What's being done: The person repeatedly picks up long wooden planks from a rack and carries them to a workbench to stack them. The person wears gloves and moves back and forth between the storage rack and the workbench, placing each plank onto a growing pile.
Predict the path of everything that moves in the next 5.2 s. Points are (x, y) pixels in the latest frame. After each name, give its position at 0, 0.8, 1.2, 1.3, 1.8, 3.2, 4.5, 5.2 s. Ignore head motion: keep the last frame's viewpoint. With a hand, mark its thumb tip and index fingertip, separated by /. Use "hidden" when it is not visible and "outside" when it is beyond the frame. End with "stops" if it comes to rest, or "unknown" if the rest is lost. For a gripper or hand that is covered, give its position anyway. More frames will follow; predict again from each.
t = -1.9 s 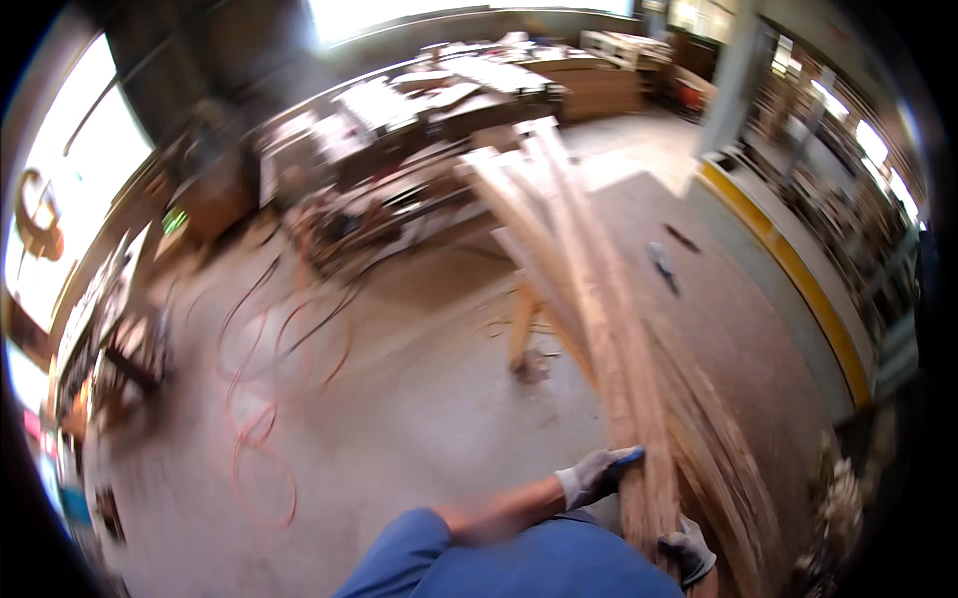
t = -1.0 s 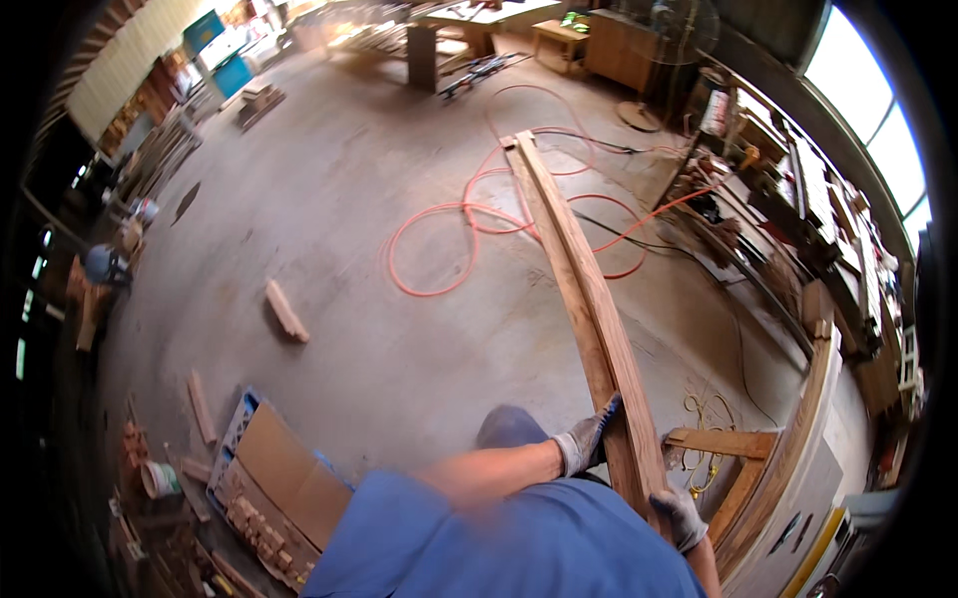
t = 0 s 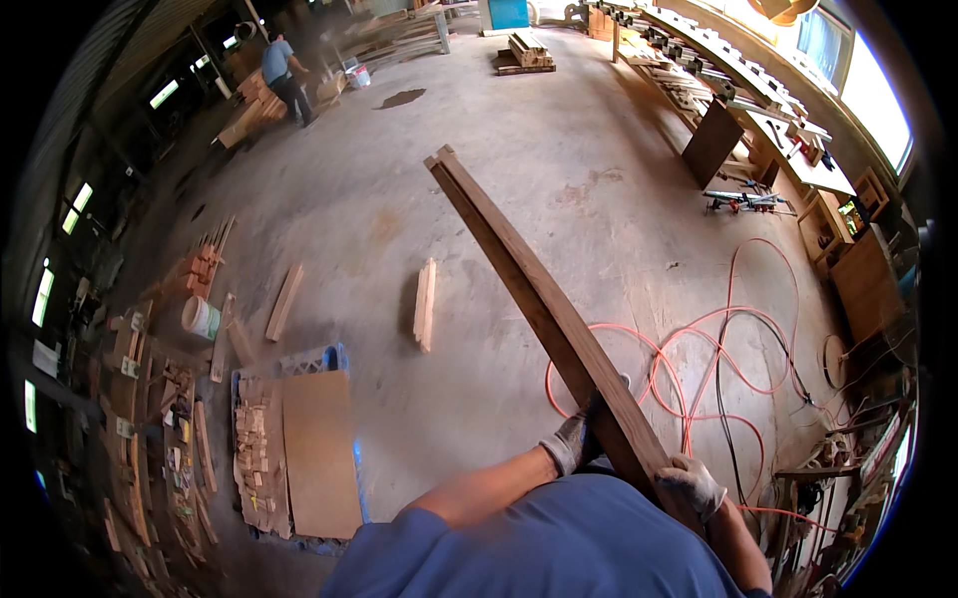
long narrow wooden plank: (545, 329) (574, 169) (593, 115) (590, 111) (605, 83) (625, 36) (644, 33) (645, 42)
long wooden plank: (557, 321) (581, 164) (600, 112) (596, 108) (611, 82) (629, 36) (648, 33) (662, 44)
long wooden plank: (567, 315) (587, 159) (605, 109) (601, 106) (615, 82) (632, 36) (650, 33) (666, 44)
left hand: (598, 388)/(626, 394) (615, 204)/(634, 217) (623, 145)/(641, 166) (618, 134)/(639, 155) (623, 94)/(639, 116) (638, 58)/(642, 61) (652, 41)/(660, 50) (650, 41)/(657, 51)
right hand: (660, 474)/(658, 474) (685, 228)/(687, 247) (673, 162)/(672, 181) (666, 152)/(667, 172) (664, 113)/(669, 130) (651, 50)/(656, 62) (662, 37)/(668, 48) (675, 51)/(688, 56)

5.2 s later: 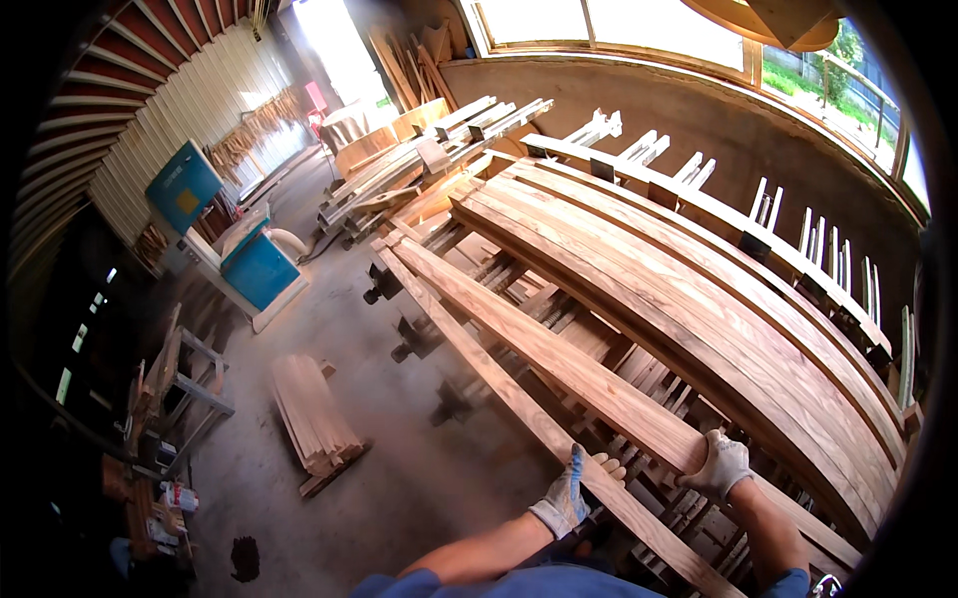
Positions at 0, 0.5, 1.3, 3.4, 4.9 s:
long narrow wooden plank: (558, 443) (545, 435) (559, 448) (674, 567) (674, 563)
long wooden plank: (611, 408) (606, 398) (633, 422) (633, 422) (667, 451)
long wooden plank: (621, 393) (616, 383) (643, 406) (643, 406) (723, 448)
left hand: (575, 448)/(605, 456) (574, 448)/(598, 460) (616, 502)/(610, 497) (510, 435)/(523, 436) (554, 399)/(582, 375)
right hand: (680, 484)/(712, 446) (679, 468)/(706, 437) (651, 559)/(664, 538) (646, 538)/(659, 550) (710, 482)/(718, 471)

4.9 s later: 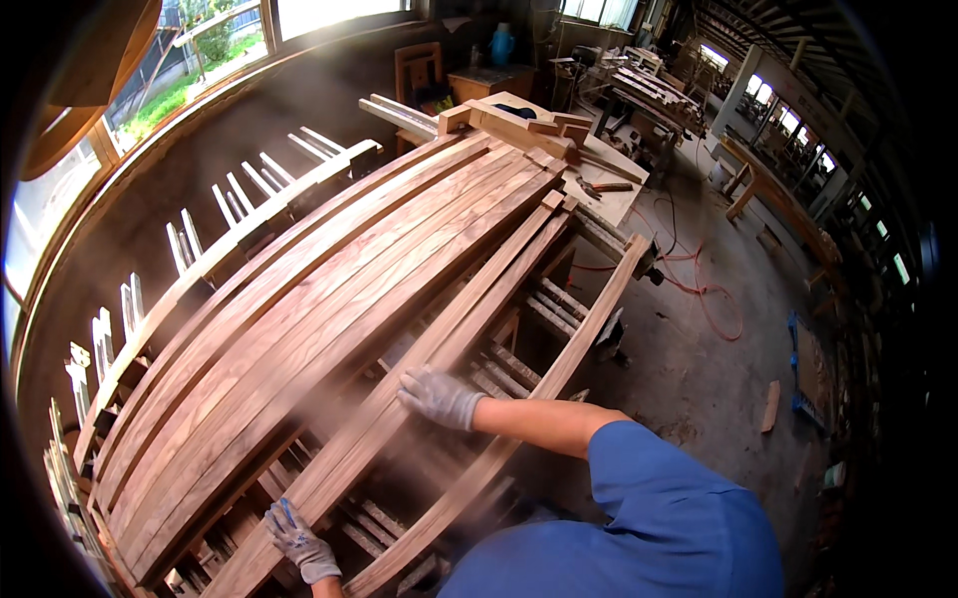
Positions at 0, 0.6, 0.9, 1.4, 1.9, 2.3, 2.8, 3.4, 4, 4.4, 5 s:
long wooden plank: (377, 431) (401, 443) (435, 439) (445, 448) (415, 481) (381, 513) (376, 515) (459, 438) stops
long wooden plank: (361, 417) (391, 402) (391, 402) (391, 402) (391, 402) (391, 402) (391, 402) (303, 493) (351, 502) (370, 504) (375, 499)
left hand: (304, 536)/(281, 504) (317, 552)/(300, 534) (330, 552)/(319, 538) (347, 556)/(331, 536) (358, 558)/(347, 538) (358, 534)/(356, 524) (357, 531)/(355, 522) (317, 498)/(289, 491) (359, 482)/(341, 490) (368, 484)/(352, 495) (368, 483)/(358, 492)
right hand: (414, 403)/(404, 394) (428, 405)/(427, 400) (461, 403)/(461, 401) (472, 405)/(475, 404) (482, 402)/(482, 400) (504, 382)/(497, 380) (503, 387)/(494, 382) (411, 394)/(394, 368) (451, 385)/(473, 362) (459, 394)/(480, 372) (458, 393)/(483, 372)

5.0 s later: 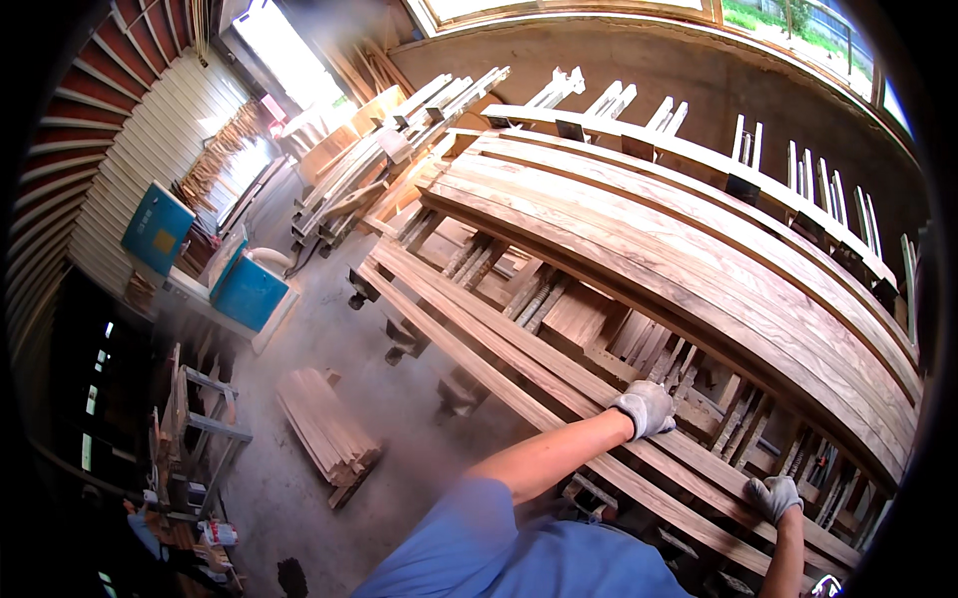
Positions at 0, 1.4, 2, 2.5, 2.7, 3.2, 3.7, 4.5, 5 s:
long wooden plank: (659, 437) (636, 408) stops
long dark-grained wooden plank: (674, 287) (714, 341) (735, 354) (730, 348) (720, 362) (707, 408) (699, 418) (665, 396) (667, 400)
left hand: (672, 427)/(655, 417) (667, 334)/(684, 297) (662, 327)/(676, 298) (651, 326)/(669, 296) (643, 330)/(655, 319) (627, 371)/(638, 358) (616, 373)/(627, 365) (647, 382)/(653, 376) (649, 382)/(655, 378)
right hand: (751, 482)/(763, 497) (796, 379)/(797, 372) (795, 386)/(796, 380) (793, 384)/(794, 378) (786, 400)/(789, 391) (760, 444)/(761, 438) (733, 458)/(747, 443) (752, 468)/(768, 450) (751, 471)/(768, 452)

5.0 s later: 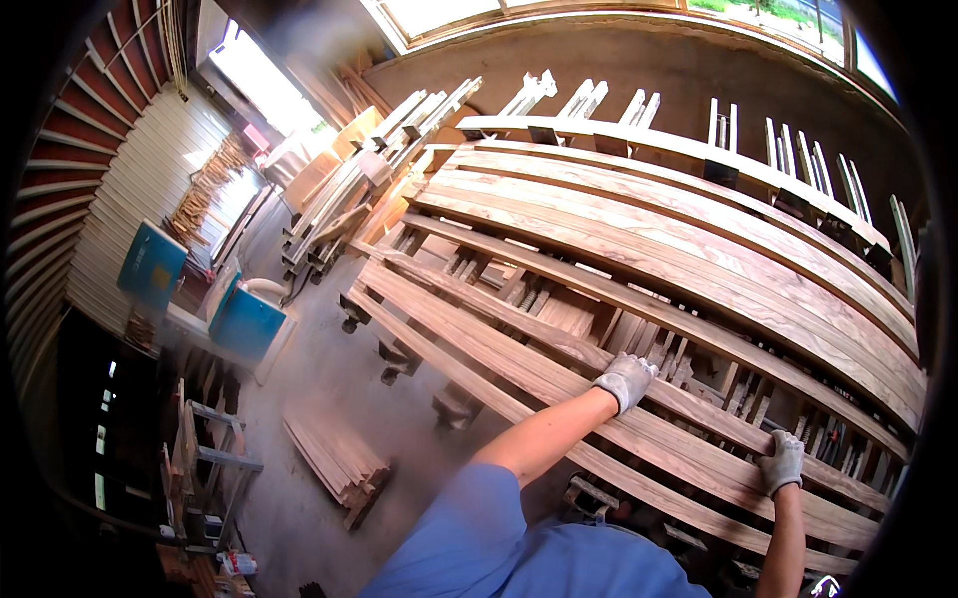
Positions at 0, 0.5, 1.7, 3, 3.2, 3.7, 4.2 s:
long brown wooden plank: (671, 318) (671, 318) (671, 318) (665, 375) (665, 376) (662, 389) (658, 385)
long pale wooden plank: (681, 280) (681, 280) (687, 287) (667, 312) stops
left hand: (642, 379)/(648, 374) (656, 361)/(663, 333) (691, 327)/(685, 277) (659, 354)/(634, 350) (660, 352)/(631, 351) (658, 370)/(632, 350) (662, 371)/(638, 352)
right hand: (757, 458)/(773, 436) (791, 388)/(810, 362) (797, 369)/(811, 334) (765, 415)/(774, 422) (759, 415)/(773, 423) (779, 369)/(793, 364) (787, 344)/(808, 304)

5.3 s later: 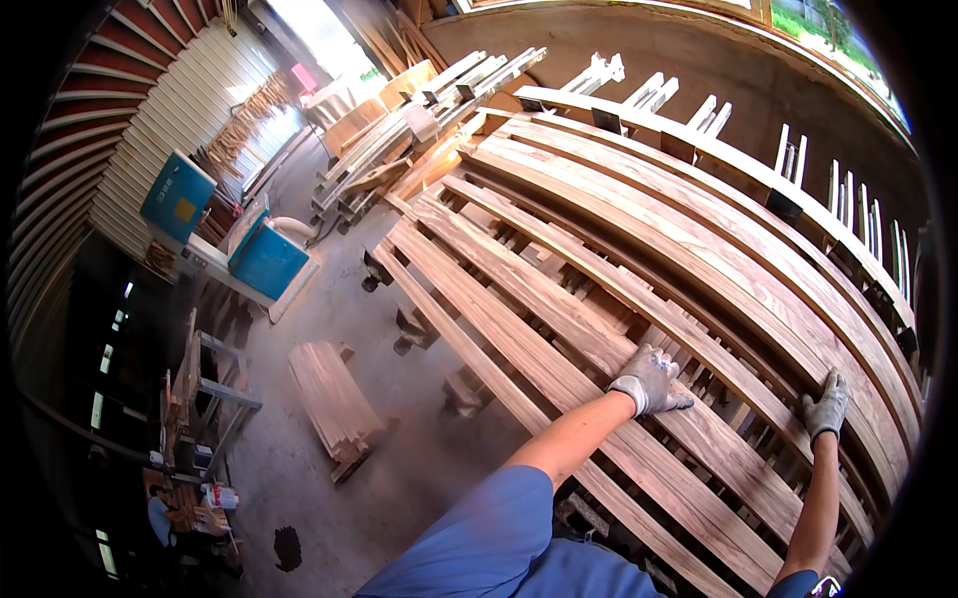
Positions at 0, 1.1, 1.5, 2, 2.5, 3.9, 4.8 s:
long light wooden plank: (724, 295) (724, 295) (729, 292) (726, 330) (716, 369) (708, 360) (743, 411)
left hand: (690, 402)/(667, 373) (689, 403)/(668, 374) (688, 402)/(667, 373) (704, 301)/(689, 326) (698, 346)/(698, 345) (677, 322)/(678, 321) (656, 335)/(648, 348)
right hand: (810, 401)/(837, 368) (810, 402)/(836, 369) (825, 400)/(829, 380) (809, 458)/(823, 433) (809, 495)/(821, 485) (801, 470)/(813, 457) (781, 451)/(783, 450)

